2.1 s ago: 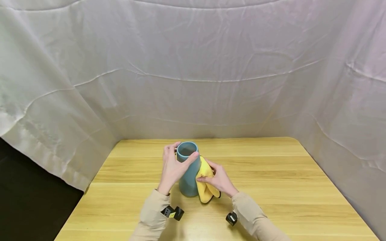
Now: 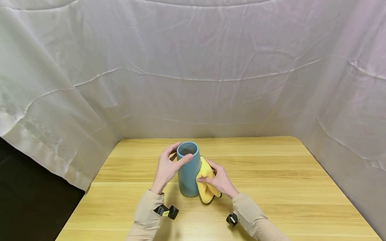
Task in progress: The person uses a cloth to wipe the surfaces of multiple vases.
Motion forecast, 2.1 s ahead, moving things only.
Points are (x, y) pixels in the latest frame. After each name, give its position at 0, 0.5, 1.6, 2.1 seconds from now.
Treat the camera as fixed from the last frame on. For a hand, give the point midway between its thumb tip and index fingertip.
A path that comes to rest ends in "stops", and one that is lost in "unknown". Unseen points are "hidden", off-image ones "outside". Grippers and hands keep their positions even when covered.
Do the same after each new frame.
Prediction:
yellow cloth: (207, 181) (206, 175) (205, 172) (207, 180)
right hand: (201, 168) (199, 161) (197, 160) (200, 169)

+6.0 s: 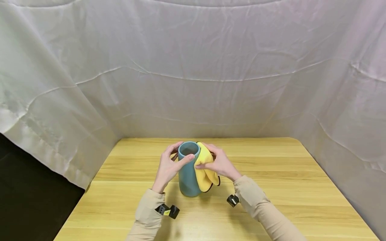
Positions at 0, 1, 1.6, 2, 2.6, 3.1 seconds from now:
yellow cloth: (206, 167) (208, 179) (206, 167) (206, 167) (208, 179) (208, 179)
right hand: (197, 155) (202, 167) (200, 154) (200, 155) (201, 167) (201, 168)

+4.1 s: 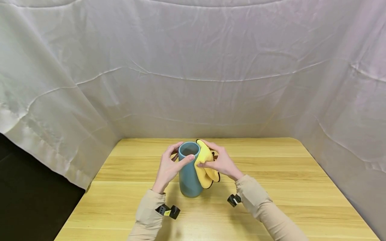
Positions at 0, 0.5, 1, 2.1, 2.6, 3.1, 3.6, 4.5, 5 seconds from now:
yellow cloth: (206, 165) (207, 171) (208, 181) (206, 167) (207, 168) (209, 179) (209, 180) (206, 167) (207, 171)
right hand: (199, 152) (200, 158) (201, 167) (199, 154) (199, 155) (201, 167) (202, 168) (200, 154) (199, 157)

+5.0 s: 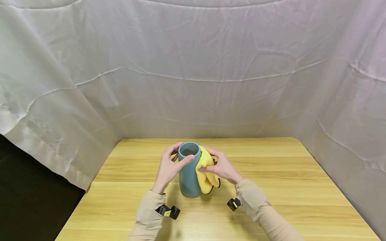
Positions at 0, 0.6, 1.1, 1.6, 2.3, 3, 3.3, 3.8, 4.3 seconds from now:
yellow cloth: (207, 171) (208, 180) stops
right hand: (199, 157) (201, 168) stops

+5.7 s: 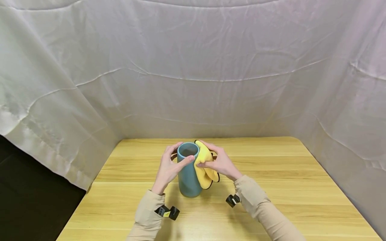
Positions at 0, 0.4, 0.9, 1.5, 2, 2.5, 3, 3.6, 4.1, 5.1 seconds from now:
yellow cloth: (206, 165) (206, 169) (208, 177) (208, 180) (206, 169) (205, 166) (207, 175) (208, 180) (206, 173) (207, 175)
right hand: (199, 152) (199, 156) (200, 166) (200, 167) (198, 156) (198, 153) (199, 164) (200, 168) (199, 161) (199, 162)

